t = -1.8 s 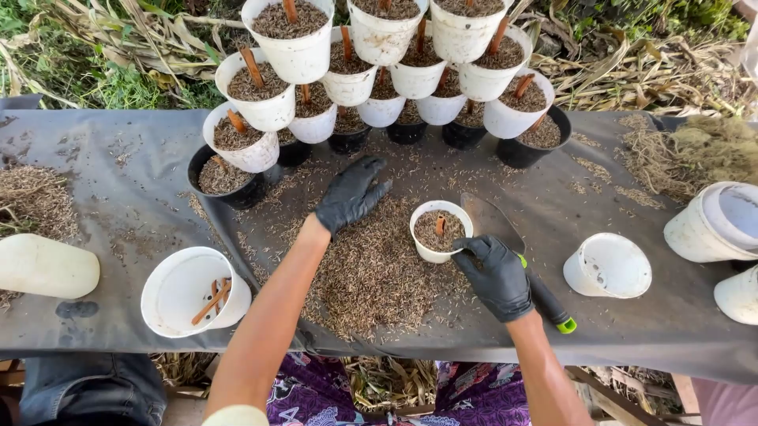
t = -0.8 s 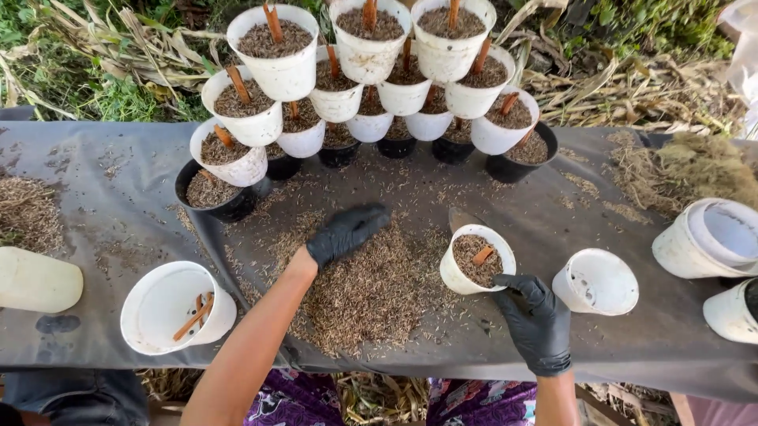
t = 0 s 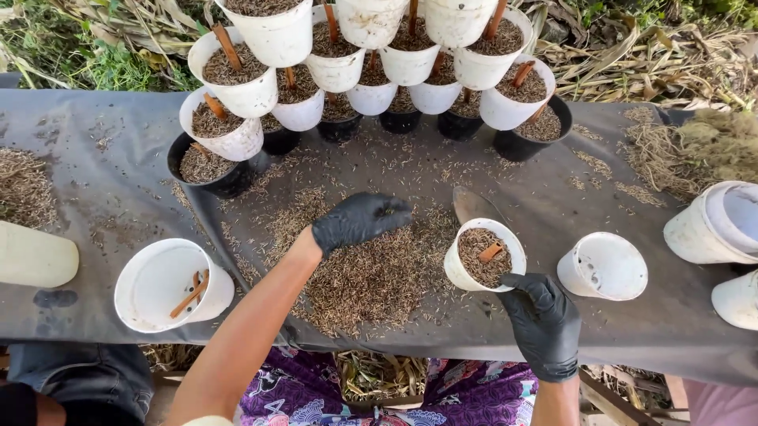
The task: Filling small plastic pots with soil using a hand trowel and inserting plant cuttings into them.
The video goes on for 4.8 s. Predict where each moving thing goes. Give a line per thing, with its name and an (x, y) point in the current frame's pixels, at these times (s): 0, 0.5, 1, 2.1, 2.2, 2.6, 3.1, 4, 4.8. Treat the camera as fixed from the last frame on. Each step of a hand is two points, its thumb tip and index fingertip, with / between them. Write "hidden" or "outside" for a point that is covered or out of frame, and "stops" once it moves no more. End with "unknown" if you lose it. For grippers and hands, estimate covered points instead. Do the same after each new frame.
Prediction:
small white pot with soil and a cutting: (484, 256) (498, 270) (502, 270) (472, 197) (462, 182) (456, 177) stops
left hand: (414, 217)/(415, 207) (445, 274)/(442, 254) (477, 257)/(476, 209) (428, 283)/(417, 271) (434, 278)/(419, 264) (395, 279)/(394, 247) (291, 258)/(291, 226) (315, 191)/(327, 185) (326, 225)/(346, 213)
right hand: (499, 289)/(506, 276) (515, 305)/(522, 292) (512, 307)/(520, 294) (485, 227)/(490, 219) (474, 209)/(479, 200) (468, 194)/(476, 190) (470, 231)/(475, 204) (448, 317)/(443, 286) (442, 326)/(437, 298)

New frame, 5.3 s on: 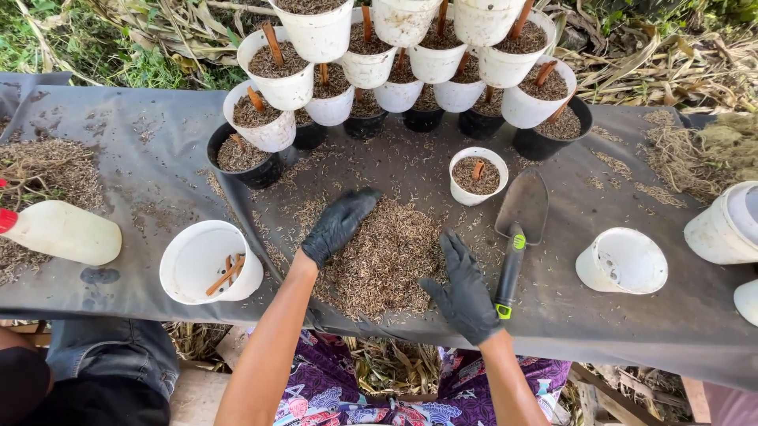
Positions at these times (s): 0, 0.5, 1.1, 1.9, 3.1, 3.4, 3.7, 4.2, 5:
left hand: (371, 202)/(382, 192) (388, 207)/(405, 200) (380, 203)/(392, 193) (351, 194)/(356, 184) (301, 243)/(309, 213) (274, 296)/(285, 250) (292, 305)/(298, 261) (296, 278)/(294, 251) (336, 260)/(313, 242)
right hand: (417, 276)/(438, 235) (397, 233)/(399, 207) (393, 203)/(383, 189) (359, 303)/(366, 243) (344, 275)/(343, 269) (364, 312)/(341, 296) (357, 305)/(329, 289) (330, 274)/(328, 261) (401, 275)/(397, 262)

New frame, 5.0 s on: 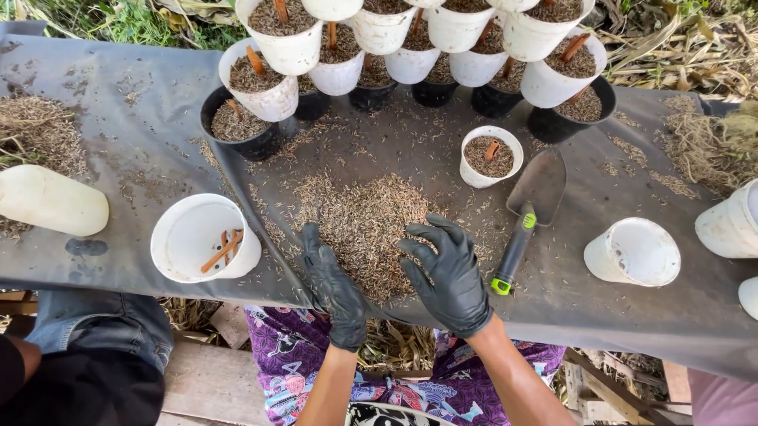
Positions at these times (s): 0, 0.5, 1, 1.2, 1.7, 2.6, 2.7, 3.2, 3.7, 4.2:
left hand: (337, 239)/(313, 220) (345, 211)/(329, 193) (360, 222)/(346, 194) (375, 220)/(362, 196) (366, 197)/(365, 178) (358, 176)/(365, 165) (341, 172)/(349, 161) (373, 171)/(381, 161) (370, 158)/(387, 152) (351, 186)/(346, 148)
right hand: (405, 258)/(401, 244) (434, 247)/(438, 216) (437, 229)/(438, 198) (422, 233)/(426, 203) (413, 212)/(420, 185) (425, 206)/(425, 183) (428, 205)/(427, 183) (377, 196)/(392, 169) (397, 187)/(401, 162) (427, 194)/(429, 190)

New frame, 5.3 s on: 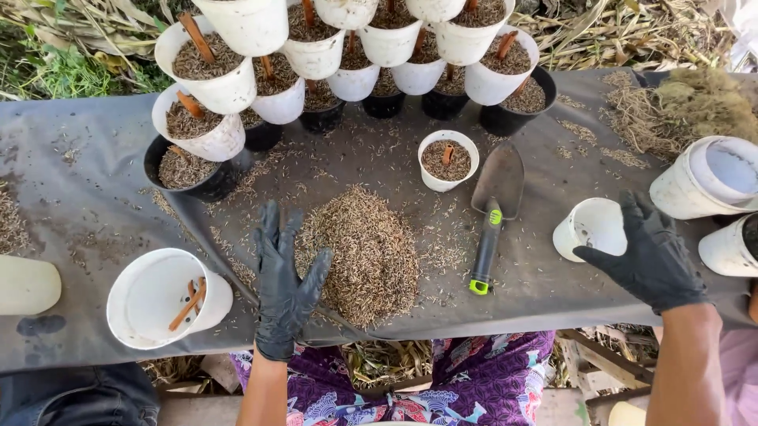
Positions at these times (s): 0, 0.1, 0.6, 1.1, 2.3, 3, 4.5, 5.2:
small white pot with drainage holes: (595, 228) (593, 227) (597, 230) (579, 229) (605, 228) (618, 232) (451, 227) (451, 227)
left hand: (328, 246)/(298, 206) (324, 249)/(299, 212) (314, 250)/(296, 225) (213, 257)/(268, 207) (285, 247)/(266, 208) (280, 247)/(283, 234) (291, 280)/(269, 257) (400, 273)/(393, 238)
right hand: (582, 251)/(623, 191) (579, 247)/(613, 191) (580, 258)/(608, 192) (570, 262)/(587, 188) (594, 259)/(620, 190) (597, 256)/(649, 180) (502, 233)/(501, 218) (492, 234)/(491, 205)

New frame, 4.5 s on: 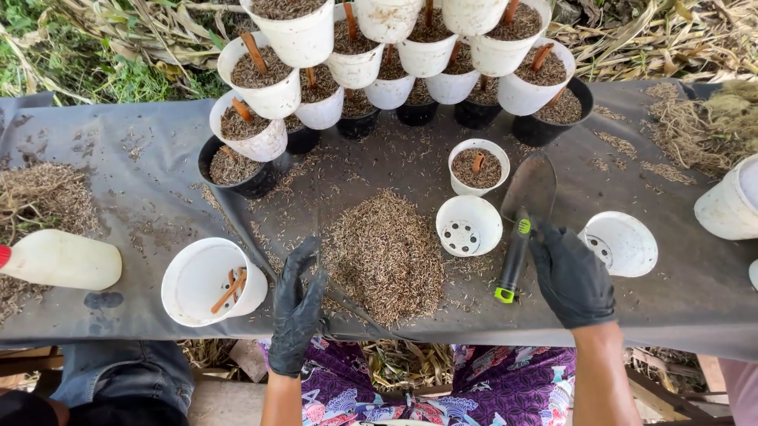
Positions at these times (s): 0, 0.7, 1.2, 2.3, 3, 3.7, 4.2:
hand trowel with black and green handle: (523, 226) (525, 222) (570, 240) (427, 238) (413, 240) stops
left hand: (322, 273)/(304, 250) (425, 274)/(420, 240) (475, 258)/(469, 234) (363, 215)/(361, 195) (379, 192)/(385, 173) (394, 243)/(397, 235) (400, 248)/(402, 236)
right hand: (529, 242)/(529, 228) (519, 243)/(519, 214) (566, 277)/(582, 254) (448, 269)/(433, 242) (428, 273)/(420, 239) stops

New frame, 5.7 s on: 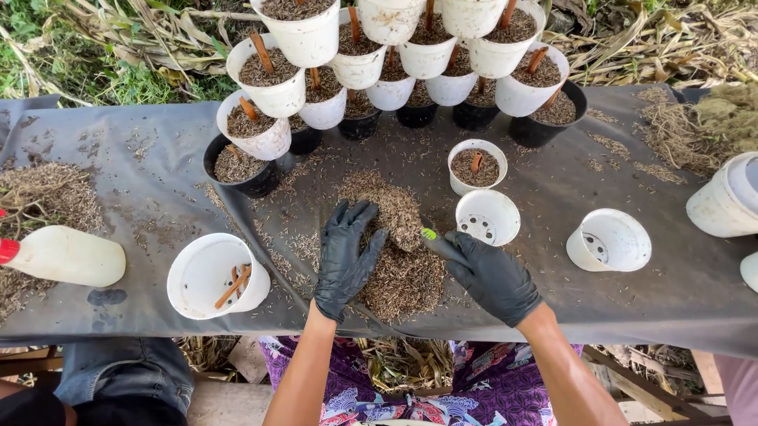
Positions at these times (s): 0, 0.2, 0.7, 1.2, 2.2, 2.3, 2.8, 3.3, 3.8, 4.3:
small white pot with drainage holes: (487, 218) (487, 218) (487, 218) (490, 212) (347, 222) (353, 220) (380, 217) (388, 219) (354, 208) (391, 205)
hand trowel with black and green handle: (428, 234) (426, 233) (440, 262) (446, 264) (480, 222) (480, 214) (431, 188) (432, 173) (502, 184) (529, 248)
left hand: (385, 229)/(380, 202) (374, 231)/(373, 201) (459, 238)/(467, 212) (474, 226)/(469, 208) (370, 248)/(312, 193) (379, 246)/(320, 189) (408, 246)/(341, 189) (411, 241)/(347, 186) (376, 230)/(315, 184) (407, 232)/(357, 175)
right hand: (441, 260)/(448, 228) (451, 262)/(455, 230) (456, 287)/(453, 256) (461, 291)/(458, 262) (507, 243)/(502, 217) (513, 234)/(502, 208) (458, 186)/(457, 162) (492, 106)/(514, 114) (542, 199)/(559, 170) (560, 285)/(570, 262)

